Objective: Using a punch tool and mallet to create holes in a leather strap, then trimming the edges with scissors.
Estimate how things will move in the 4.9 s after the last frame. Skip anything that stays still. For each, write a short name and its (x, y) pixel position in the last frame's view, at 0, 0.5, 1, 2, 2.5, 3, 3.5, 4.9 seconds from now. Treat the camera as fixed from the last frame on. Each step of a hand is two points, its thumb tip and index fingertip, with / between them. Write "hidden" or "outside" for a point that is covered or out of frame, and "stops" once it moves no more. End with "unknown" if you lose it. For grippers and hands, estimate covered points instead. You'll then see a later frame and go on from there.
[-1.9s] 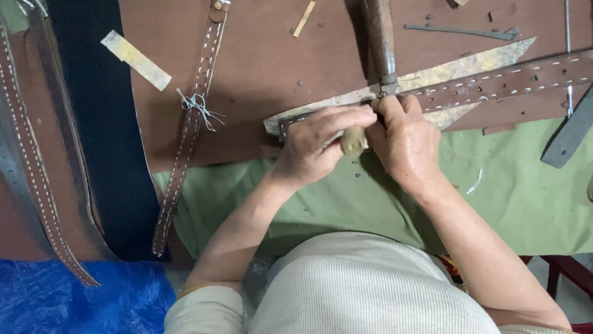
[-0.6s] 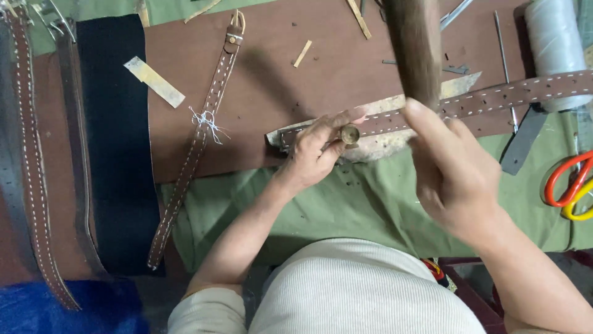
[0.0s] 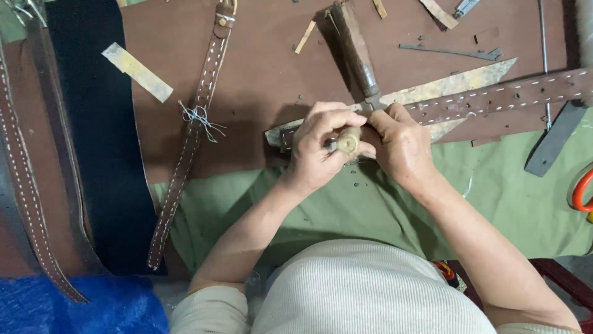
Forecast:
wooden-handled hole punch: (347, 142) (369, 136) (341, 119) (316, 122) (263, 156) (318, 111) (315, 117) (321, 120)
large wooden-handled chisel: (371, 93) (371, 91) (372, 93) (374, 91) (373, 91) (397, 99) stops
left hand: (369, 144)/(358, 120) (382, 141)/(371, 117) (367, 135)/(351, 107) (361, 110)/(339, 103) (266, 163)/(281, 144) (329, 116)/(332, 91) (334, 114)/(332, 116) (342, 119)/(339, 118)
right hand: (362, 131)/(362, 122) (366, 133)/(365, 125) (362, 130)/(363, 124) (365, 127)/(364, 123) (369, 127)/(363, 116) (386, 133)/(383, 119) stops

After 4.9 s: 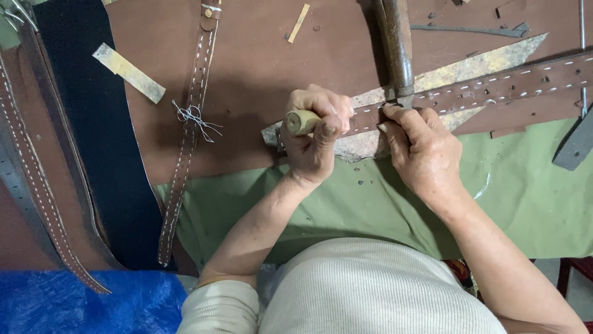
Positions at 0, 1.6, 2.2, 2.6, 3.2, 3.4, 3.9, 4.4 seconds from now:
wooden-handled hole punch: (310, 122) (352, 141) (369, 146) (379, 168) (323, 133) (324, 141) (293, 116) (308, 117)
large wooden-handled chisel: (404, 88) (386, 145) (370, 93) (375, 93) stops
left hand: (333, 122)/(332, 118) (369, 156)/(367, 117) (325, 124)/(340, 88) (374, 164)/(401, 148) (358, 144)/(331, 91) (349, 146)/(348, 117) (315, 123)/(296, 87) (322, 121)/(312, 86)
right hand: (388, 125)/(387, 113) (429, 179)/(409, 154) (359, 132)/(355, 111) (372, 150)/(380, 126) (369, 130)/(365, 115) stops

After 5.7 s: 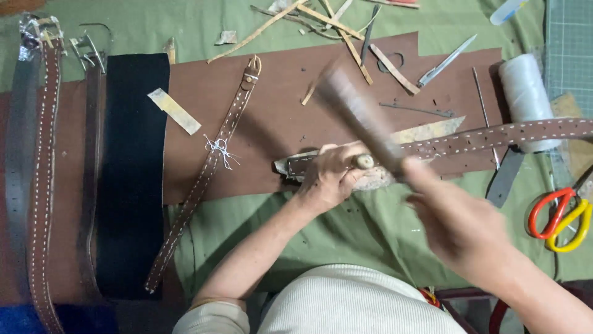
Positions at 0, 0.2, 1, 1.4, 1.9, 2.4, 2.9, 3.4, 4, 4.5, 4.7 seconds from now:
wooden-handled hole punch: (359, 162) (355, 160) (339, 152) (327, 142) (317, 145) (326, 148) (339, 156) (352, 160) (341, 151) (330, 146) (303, 126)
large wooden-handled chisel: (400, 169) (376, 166) (367, 139) (368, 136) (369, 135) (368, 136) (368, 136) (460, 183) (420, 140) (368, 130) (368, 130)
left hand: (363, 168)/(358, 159) (360, 163)/(359, 147) (354, 160)/(341, 141) (334, 151)/(335, 132) (324, 154)/(319, 138) (337, 156)/(329, 135) (350, 161)/(348, 143) (345, 166)/(358, 150) (348, 164)/(352, 144) (347, 156)/(332, 138) (323, 135)/(312, 124)
right hand: (428, 206)/(426, 169) (410, 203)/(399, 173) (362, 166)/(359, 154) (357, 164)/(360, 152) (358, 164)/(360, 152) (356, 163)/(361, 152) (360, 165)/(360, 152) (428, 203)/(432, 175) (423, 170)/(406, 148) (349, 163)/(357, 148) (348, 163)/(357, 148)

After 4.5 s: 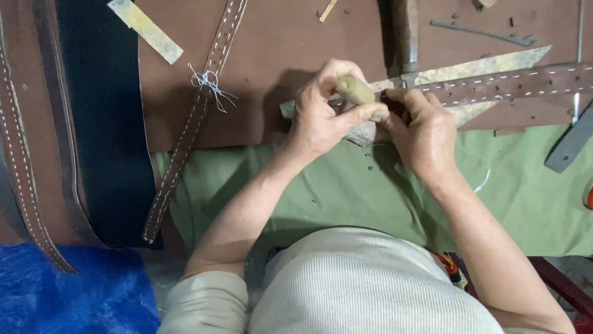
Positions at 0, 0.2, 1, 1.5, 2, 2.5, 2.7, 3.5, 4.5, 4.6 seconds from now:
wooden-handled hole punch: (359, 93) (324, 60) (334, 97) (348, 106) (359, 118) (352, 113) (350, 111) (351, 107) (315, 84) (307, 86)
large wooden-handled chisel: (409, 69) (408, 69) (408, 69) (407, 74) (408, 124) (390, 122) (430, 80) (385, 72) stops
left hand: (381, 108)/(362, 81) (351, 76)/(336, 58) (349, 110)/(341, 79) (358, 114)/(357, 87) (361, 124)/(356, 104) (362, 124)/(356, 100) (356, 121)/(367, 91) (367, 122)/(359, 94) (325, 99)/(320, 68) (316, 100)/(307, 69)
right hand: (377, 114)/(390, 94) (375, 114)/(390, 93) (373, 116)/(390, 94) (382, 116)/(394, 89) (445, 184)/(454, 124) (417, 169)/(405, 131) (445, 134)/(442, 91) (372, 114)/(372, 98) stops

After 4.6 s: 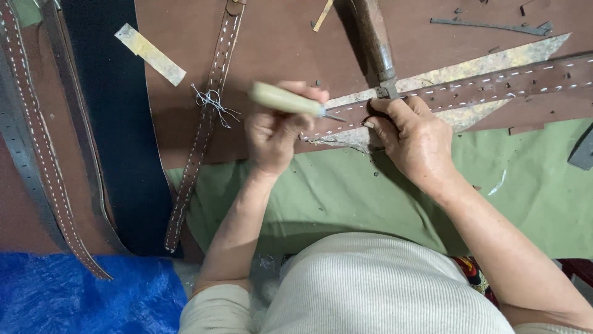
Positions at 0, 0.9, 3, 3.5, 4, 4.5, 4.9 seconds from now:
wooden-handled hole punch: (298, 104) (308, 108) outside stops
large wooden-handled chisel: (386, 74) (386, 75) outside stops
red and yellow scissors: outside outside outside outside outside (436, 196) (433, 189)
wide brown stitched leather strap: (526, 80) (526, 80) (526, 80) (526, 80) (530, 75) (527, 77) (525, 67)
left hand: (310, 114)/(300, 84) (329, 121)/(315, 95) unknown
right hand: (374, 120)/(374, 102) (374, 118)/(374, 102) outside outside outside (475, 217)/(410, 197) (469, 206)/(402, 190)

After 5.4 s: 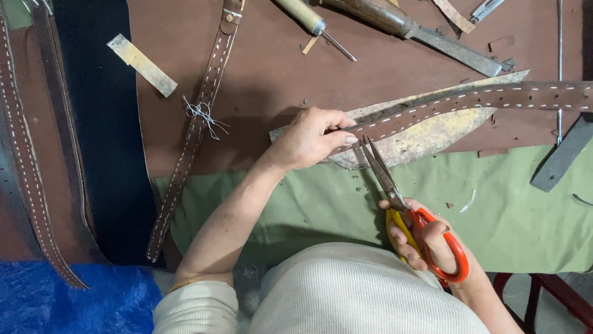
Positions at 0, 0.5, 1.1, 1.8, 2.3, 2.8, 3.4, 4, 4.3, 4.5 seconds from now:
wide brown stitched leather strap: (494, 96) (494, 106) (495, 99) (493, 106) (488, 98) (486, 93) (494, 105) (494, 105) (506, 104) (504, 120)
left hand: (356, 137)/(352, 137) (353, 137)/(345, 145) (352, 136)/(350, 145) (351, 134)/(347, 144) (348, 134)/(351, 138) (347, 136)/(347, 141) (365, 172)/(391, 166) (373, 180)/(394, 181) (377, 178)/(389, 167) (358, 143)/(366, 154)
right hand: (438, 217)/(379, 207) (431, 210)/(376, 211) (419, 201)/(374, 212) (406, 203)/(386, 218) (402, 214)/(376, 207) (382, 219)/(381, 209) (388, 215)/(386, 232) (385, 224)/(391, 240) (392, 223)/(384, 220) (387, 225)/(382, 221)

